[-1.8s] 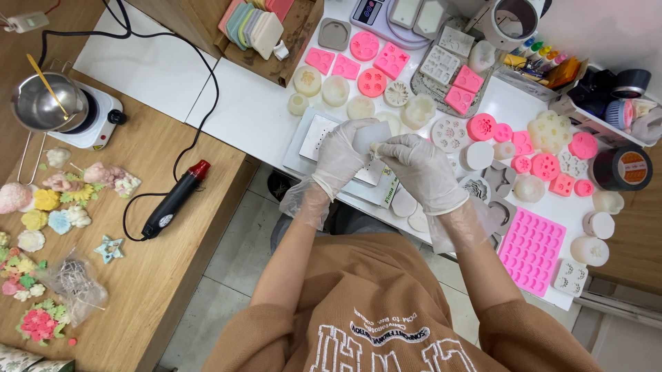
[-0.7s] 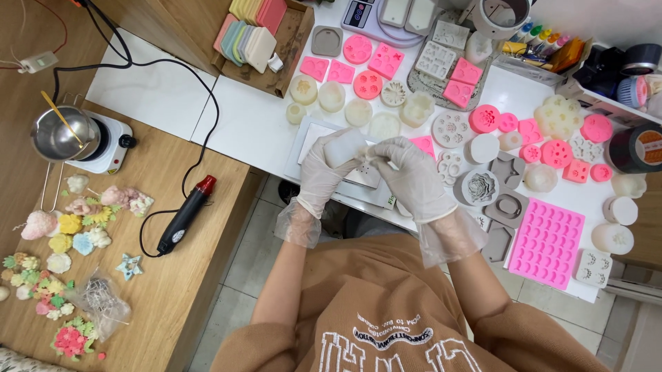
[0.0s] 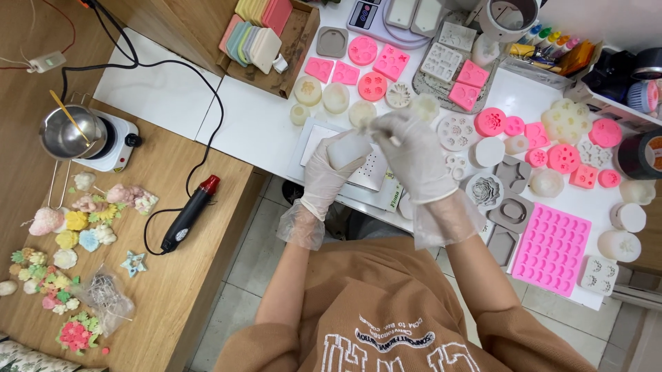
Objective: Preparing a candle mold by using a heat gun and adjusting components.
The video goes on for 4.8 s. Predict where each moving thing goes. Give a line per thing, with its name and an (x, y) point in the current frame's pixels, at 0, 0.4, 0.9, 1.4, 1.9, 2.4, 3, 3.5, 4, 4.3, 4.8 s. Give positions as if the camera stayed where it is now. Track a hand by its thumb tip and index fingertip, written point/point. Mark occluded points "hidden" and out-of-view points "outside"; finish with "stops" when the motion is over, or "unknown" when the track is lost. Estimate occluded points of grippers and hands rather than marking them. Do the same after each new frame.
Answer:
black heat gun with red nozzle: (189, 214) (189, 214) (189, 214) (189, 214) (189, 214) (201, 216) (185, 230) (207, 197) (230, 178) (228, 152) (267, 119)
small crumpled white tissue: (365, 128) (376, 176) (428, 176) (427, 181) (436, 168) (409, 136) hidden hidden hidden (500, 273) (454, 241)
left hand: (366, 160)/(350, 135) (362, 166)/(338, 130) (350, 168)/(341, 142) (334, 161)/(340, 126) (246, 199)/(252, 189) (173, 241)/(200, 252) (186, 208)/(154, 214) (151, 190)/(141, 171) (182, 160)/(179, 151) (211, 139)/(198, 123) (264, 104)/(244, 87)
right hand: (375, 137)/(372, 127) (383, 186)/(380, 176) (431, 188)/(428, 172) (432, 191)/(429, 176) (441, 174)/(445, 161) (412, 145)/(419, 129) (574, 208)/(563, 202) unknown

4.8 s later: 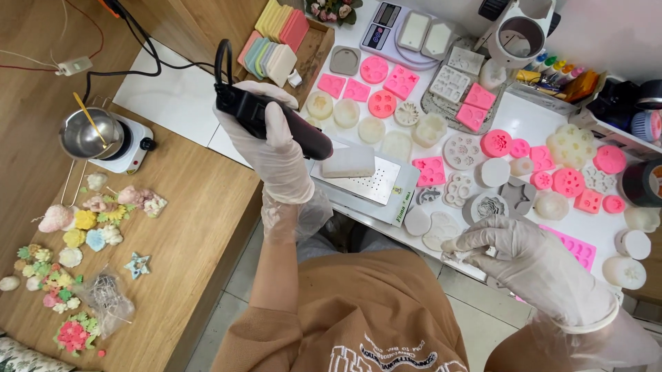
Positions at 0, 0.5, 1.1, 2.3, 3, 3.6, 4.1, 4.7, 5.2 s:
black heat gun with red nozzle: (275, 121) (270, 124) (272, 116) (299, 110) (300, 102) (303, 104) (303, 102) (301, 127) (295, 133)
small crumpled white tissue: (453, 249) (449, 250) (451, 250) (451, 248) (449, 247) (448, 247) (447, 245) (441, 243) (441, 243)
left hand: (273, 105)/(255, 90) (257, 105)/(247, 89) (256, 96)/(248, 85) (292, 84)/(282, 79) (295, 75)/(284, 63) (301, 78)/(289, 70) (299, 78)/(285, 59) (293, 104)/(285, 95) (283, 111)/(277, 100)
right hand: (465, 264)/(457, 251) (460, 260)/(453, 250) (462, 261)/(454, 248) (461, 259)/(456, 245) (462, 258)/(457, 245) (456, 257)/(447, 246) stops

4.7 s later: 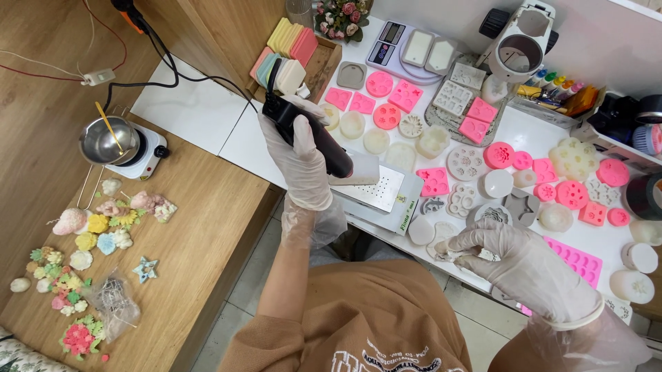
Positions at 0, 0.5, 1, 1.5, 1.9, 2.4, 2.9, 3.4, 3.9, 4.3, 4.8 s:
black heat gun with red nozzle: (309, 135) (303, 141) (295, 144) (299, 145) (290, 131) (319, 125) (324, 115) (338, 120) (337, 124) (330, 124) (340, 122)
left hand: (303, 114)/(295, 105) (293, 120)/(288, 110) (282, 128)/(275, 112) (285, 128)/(278, 114) (268, 113)/(266, 102) (312, 104)/(304, 92) (318, 91)/(309, 84) (341, 97)/(328, 88) (341, 106)/(329, 97) (329, 103)/(321, 93) (346, 103)/(331, 87)

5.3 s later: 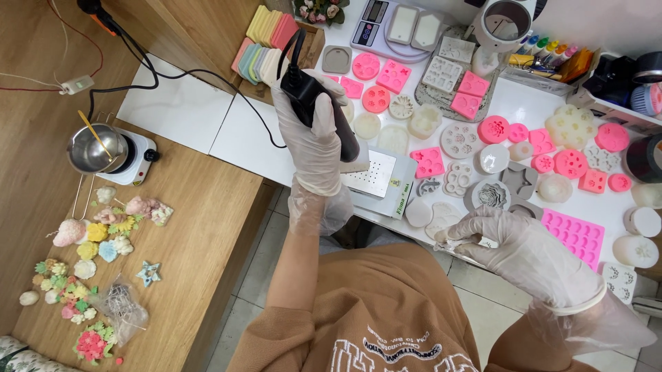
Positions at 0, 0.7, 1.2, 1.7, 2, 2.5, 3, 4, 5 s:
black heat gun with red nozzle: (322, 114) (333, 100) (345, 95) (345, 89) (326, 96) (290, 108) (268, 112) (218, 173) (207, 231)
small crumpled white tissue: (443, 241) (446, 240) (447, 239) (435, 191) (424, 195) (423, 198) (416, 199) (410, 201) (346, 153)
left hand: (328, 91)/(312, 76) (344, 79)/(328, 64) (357, 71)/(345, 60) (356, 65)/(343, 52) (329, 72)/(318, 62) (280, 87)/(280, 77) (256, 91)/(256, 83) (198, 146)/(185, 150) (241, 212)/(204, 213)
right hand: (451, 252)/(446, 237) (454, 252)/(452, 238) (456, 250)/(452, 238) (443, 208)/(438, 196) (428, 210)/(423, 197) (427, 210)/(422, 198) (424, 210)/(419, 198) (417, 215)/(414, 203) (357, 160)/(351, 149)

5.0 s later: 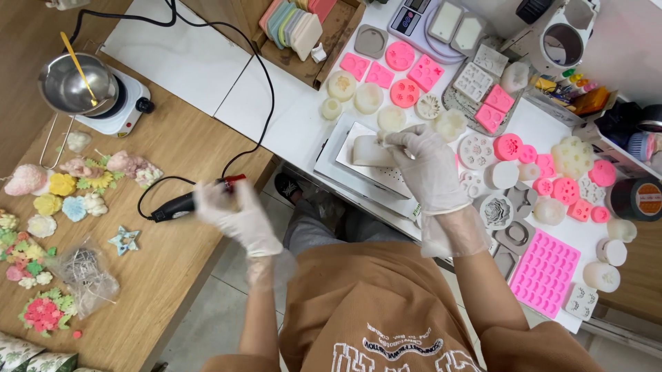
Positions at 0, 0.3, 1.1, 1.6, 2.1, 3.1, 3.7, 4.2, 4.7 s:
translucent white silicone candle mold: (374, 152) (368, 146) (365, 155) (361, 156) (368, 153) (371, 155) (370, 159) stops
small crumpled white tissue: (384, 139) (377, 142) hidden hidden hidden (412, 108) (391, 127) (403, 158) (412, 120)
left hand: (249, 187)/(206, 181) (383, 166)/(375, 130) (377, 160)/(376, 139) (376, 165)/(374, 148) (385, 170)/(373, 145) stops
right hand: (394, 150)/(390, 137) (380, 153)/(377, 143) (372, 163)/(370, 155) (364, 157)/(362, 149) (381, 130)/(378, 125) (410, 120)/(410, 114) (395, 134)/(391, 128) (403, 174)/(402, 162) (409, 130)/(410, 122)

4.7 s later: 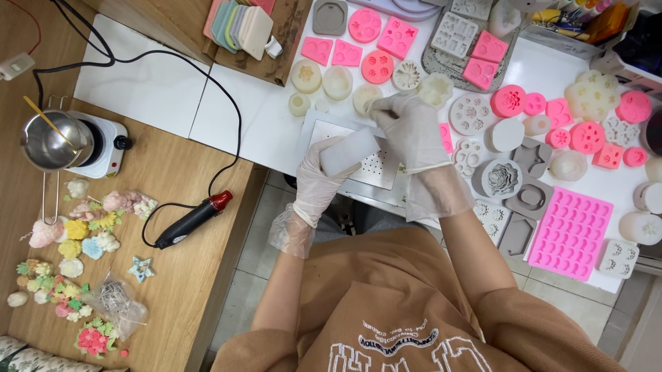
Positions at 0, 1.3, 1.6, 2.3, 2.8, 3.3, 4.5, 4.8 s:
translucent white silicone candle mold: (349, 152) (350, 150) (347, 150) (342, 147) (358, 177) (329, 185) (346, 151) (336, 130)
small crumpled white tissue: (370, 109) (376, 174) (369, 138) (356, 128) (420, 141) (432, 144) stops
left hand: (360, 166)/(340, 142) (361, 162)/(342, 137) (364, 162)/(344, 139) (357, 165)/(334, 126) (352, 195)/(344, 165) (325, 209)/(330, 158) (346, 153)/(336, 141) (341, 138)/(339, 133)
right hand: (369, 120)/(369, 111) (372, 179)/(374, 172) (375, 140)/(377, 128) (362, 138)/(362, 129) (421, 144)/(420, 136) (432, 149)/(430, 145) stops

